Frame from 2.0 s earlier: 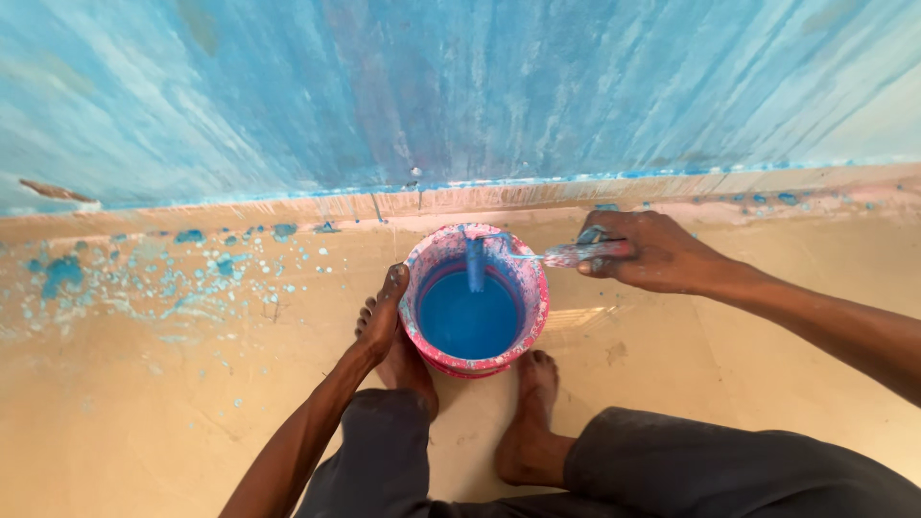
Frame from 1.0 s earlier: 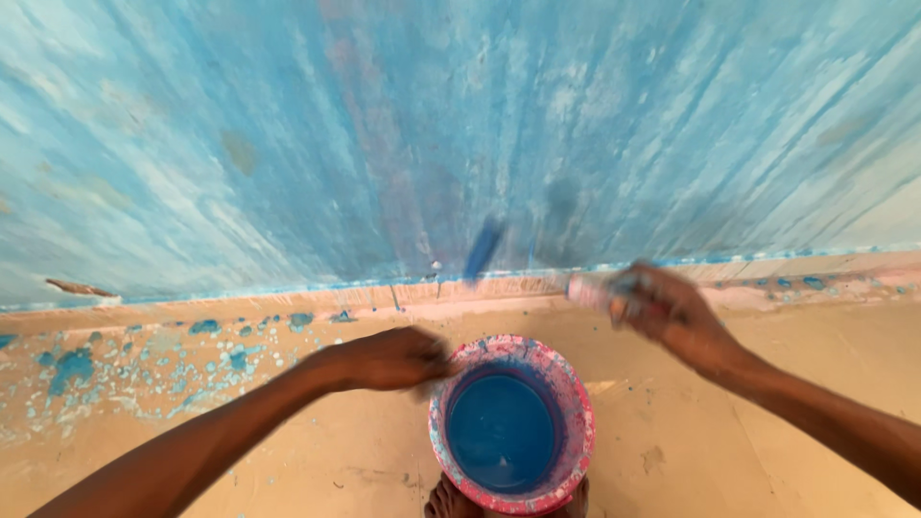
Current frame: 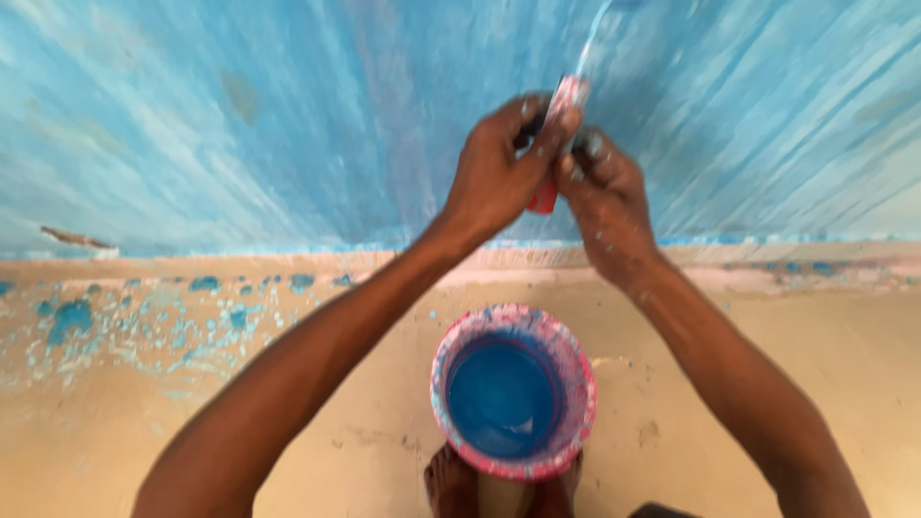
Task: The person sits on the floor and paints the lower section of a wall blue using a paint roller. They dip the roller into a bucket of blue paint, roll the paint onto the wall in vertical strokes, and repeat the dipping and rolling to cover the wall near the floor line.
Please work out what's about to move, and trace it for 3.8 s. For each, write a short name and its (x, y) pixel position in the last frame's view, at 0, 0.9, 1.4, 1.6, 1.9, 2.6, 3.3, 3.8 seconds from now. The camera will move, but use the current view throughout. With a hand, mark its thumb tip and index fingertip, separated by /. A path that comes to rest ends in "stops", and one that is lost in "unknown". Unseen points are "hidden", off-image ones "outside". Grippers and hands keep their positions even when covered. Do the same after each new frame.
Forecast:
small blue paint roller with red handle: (581, 65) hidden hidden hidden (527, 93) (530, 98) (594, 166) (579, 180)
pink bucket of blue paint: (512, 391) (514, 375) (523, 354) (525, 337) (522, 339) (516, 347) (516, 384) (515, 392)
left hand: (570, 117)/(566, 124) (454, 384)/(439, 357) (465, 332)/(449, 303) (466, 302)/(457, 281) (457, 306)/(444, 287) (455, 356)/(444, 356) (465, 457)/(476, 442) (453, 452)/(468, 445)

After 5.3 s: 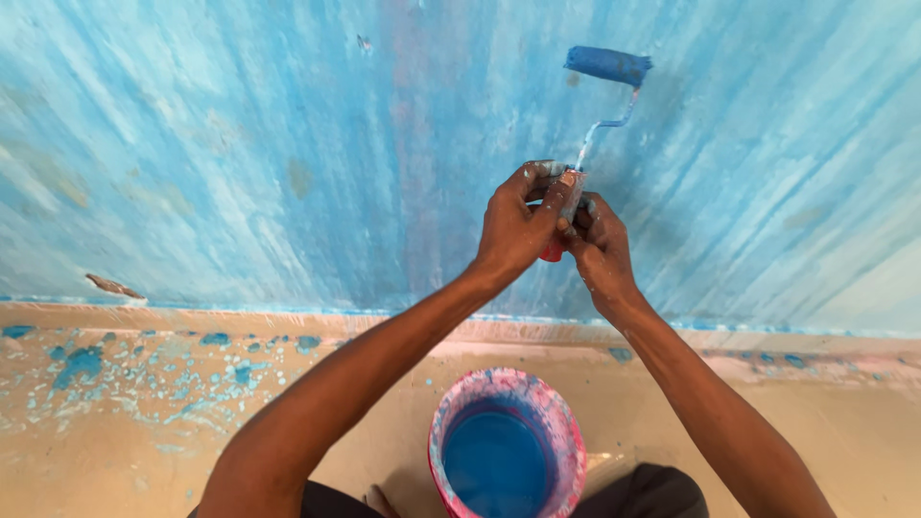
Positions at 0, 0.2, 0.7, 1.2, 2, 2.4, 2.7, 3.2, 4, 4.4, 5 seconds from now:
small blue paint roller with red handle: (583, 152) (546, 133) (517, 103) (520, 101) (516, 194) (515, 214) (521, 230) (565, 203) (537, 230) (536, 241) (520, 318)
left hand: (563, 185)/(561, 176) (537, 143)/(533, 152) (507, 123)/(503, 126) (506, 124)/(502, 114) (507, 222)/(506, 207) (508, 243)/(507, 230) (515, 257)/(512, 244) (552, 233)/(546, 216) (532, 253)/(529, 244) (532, 266)/(529, 258) (517, 338)/(512, 335)
right hand: (557, 220)/(558, 204) (530, 194)/(535, 185) (506, 164)/(506, 153) (511, 158)/(510, 154) (504, 250)/(506, 240) (507, 270)/(507, 261) (514, 288)/(513, 269) (549, 262)/(550, 250) (527, 283)/(524, 269) (526, 299)/(526, 287) (514, 359)/(514, 348)

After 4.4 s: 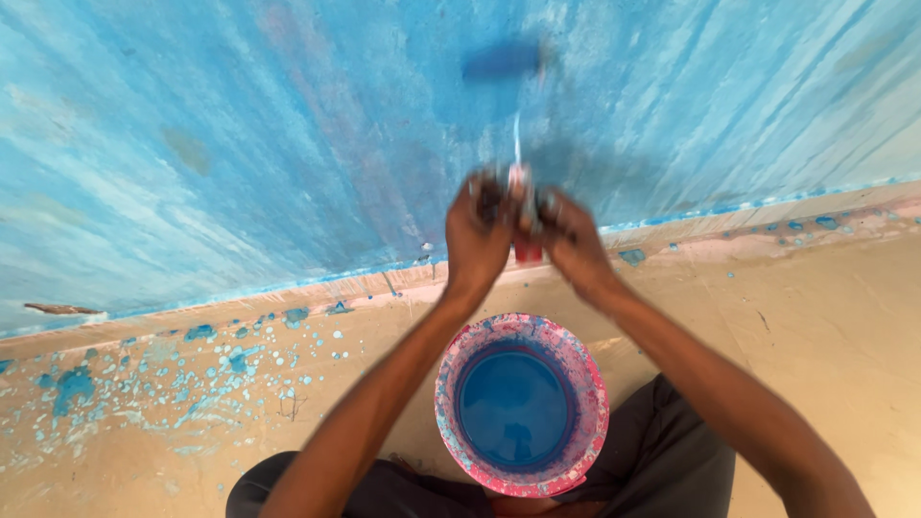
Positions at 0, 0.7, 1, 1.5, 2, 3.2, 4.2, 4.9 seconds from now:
small blue paint roller with red handle: (518, 152) (518, 238) (514, 199) (511, 235) (529, 285) (498, 260) (500, 296) (479, 295)
left hand: (518, 186)/(513, 176) (519, 260)/(513, 257) (508, 232)/(506, 223) (512, 260)/(508, 259) (513, 304)/(511, 316) (486, 297)/(488, 295) (500, 317)/(504, 310) (475, 317)/(483, 317)
right hand: (518, 223)/(517, 208) (519, 282)/(517, 269) (516, 250)/(516, 232) (516, 279)/(512, 258) (543, 327)/(545, 316) (507, 299)/(506, 283) (509, 337)/(510, 325) (493, 337)/(495, 325)

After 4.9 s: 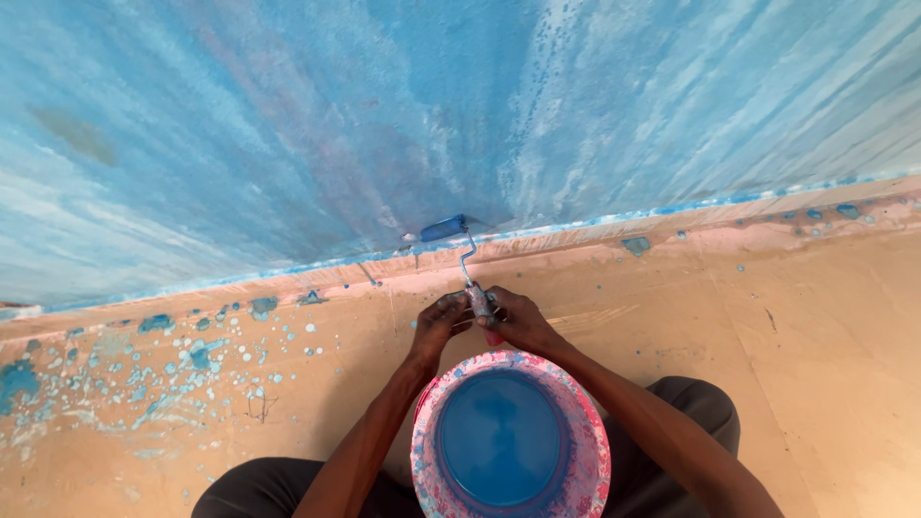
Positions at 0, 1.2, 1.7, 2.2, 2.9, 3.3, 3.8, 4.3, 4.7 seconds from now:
small blue paint roller with red handle: (468, 276) (535, 260) (590, 237) (546, 236) (535, 235) (578, 217) (512, 199) (502, 184) (540, 208)
left hand: (463, 300)/(472, 299) (449, 330)/(461, 332) (454, 330)/(466, 331) (450, 334)/(462, 337) (433, 322)/(450, 322) (444, 334)/(459, 335) (446, 327)/(459, 330) stops
right hand: (482, 321)/(484, 308) (560, 293)/(563, 272) (635, 271)/(628, 243) (597, 264)/(584, 236) (592, 277)/(579, 240) (624, 257)/(621, 230) (579, 240)/(561, 203) (553, 229)/(549, 199) (567, 252)/(571, 226)

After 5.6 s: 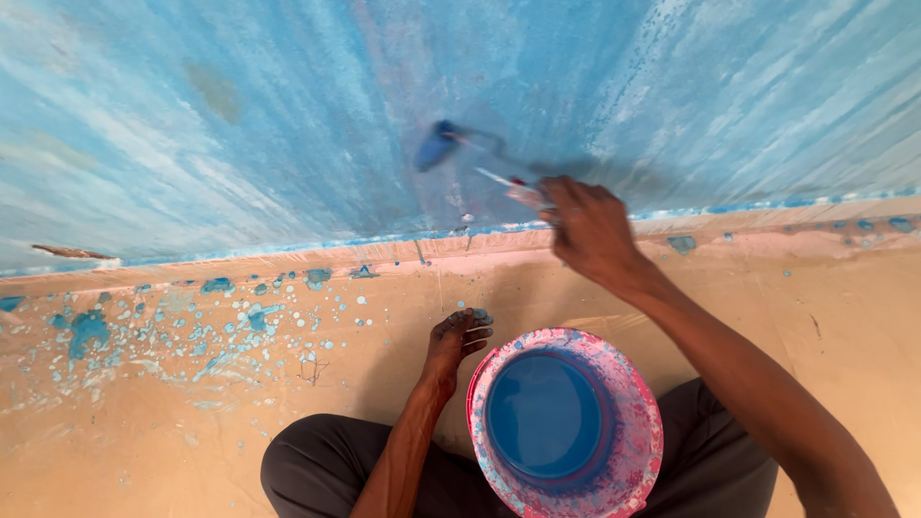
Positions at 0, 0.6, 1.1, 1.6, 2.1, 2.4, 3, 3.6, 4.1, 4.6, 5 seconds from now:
small blue paint roller with red handle: (498, 178) (506, 219) (686, 242) (658, 371) (559, 411) (561, 406) (626, 402) (631, 403) (632, 410) (638, 411) (707, 422)
pink bucket of blue paint: (564, 424) (564, 424) (564, 424) (558, 426) (560, 426) (562, 430) (564, 428) (559, 425) (555, 416) (568, 396) (578, 405)
left hand: (470, 310)/(482, 318) (477, 313)/(488, 318) (471, 313)/(485, 317) (454, 332)/(468, 336) (448, 353)/(471, 351) (446, 349)/(474, 352) (435, 378)/(463, 368) (440, 396)/(456, 379) (441, 395)/(458, 373) (472, 344)/(484, 330) (446, 341)/(480, 337)
right hand: (564, 223)/(548, 188) (568, 257)/(551, 220) (725, 295)/(730, 267) (753, 436)/(720, 385) (588, 427)/(578, 392) (596, 414)/(599, 390) (699, 446)/(687, 437) (690, 437)/(672, 445) (695, 437)/(680, 447) (696, 439)/(685, 454) (774, 482)/(733, 469)

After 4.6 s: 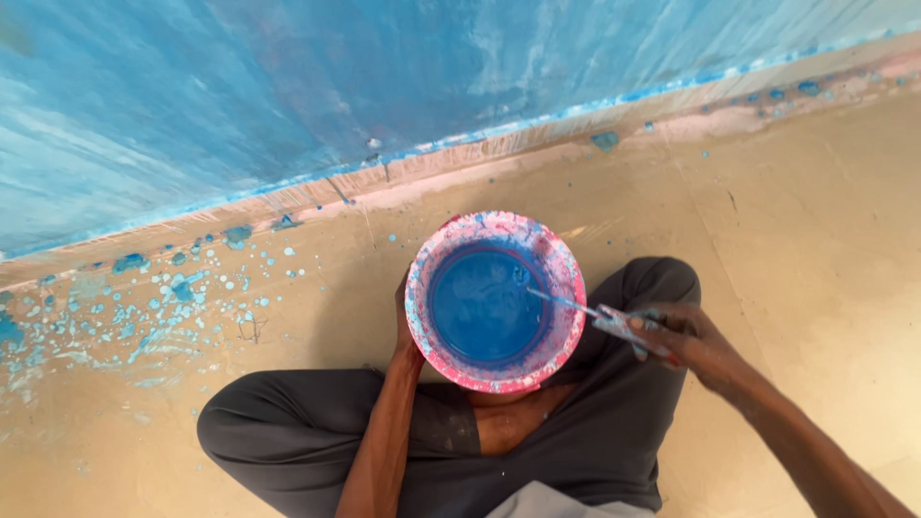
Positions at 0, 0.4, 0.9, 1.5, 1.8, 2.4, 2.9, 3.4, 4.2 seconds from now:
small blue paint roller with red handle: (581, 308) (637, 304) (597, 310) (559, 305) (535, 315) (533, 299) (500, 239) (484, 216) outside
left hand: (422, 277)/(432, 262) (393, 278)/(427, 269) (367, 289)/(394, 283) (342, 298)/(369, 288) (311, 305)/(335, 293) (401, 308)/(404, 300) (485, 281)/(481, 268) (509, 250)/(493, 249) outside
right hand: (632, 322)/(626, 338) (696, 343)/(663, 340) (641, 344)/(619, 349) (619, 341)/(601, 346) (591, 337)/(589, 325) (568, 331)/(560, 326) (543, 299)/(530, 286) (513, 268)/(504, 240) outside

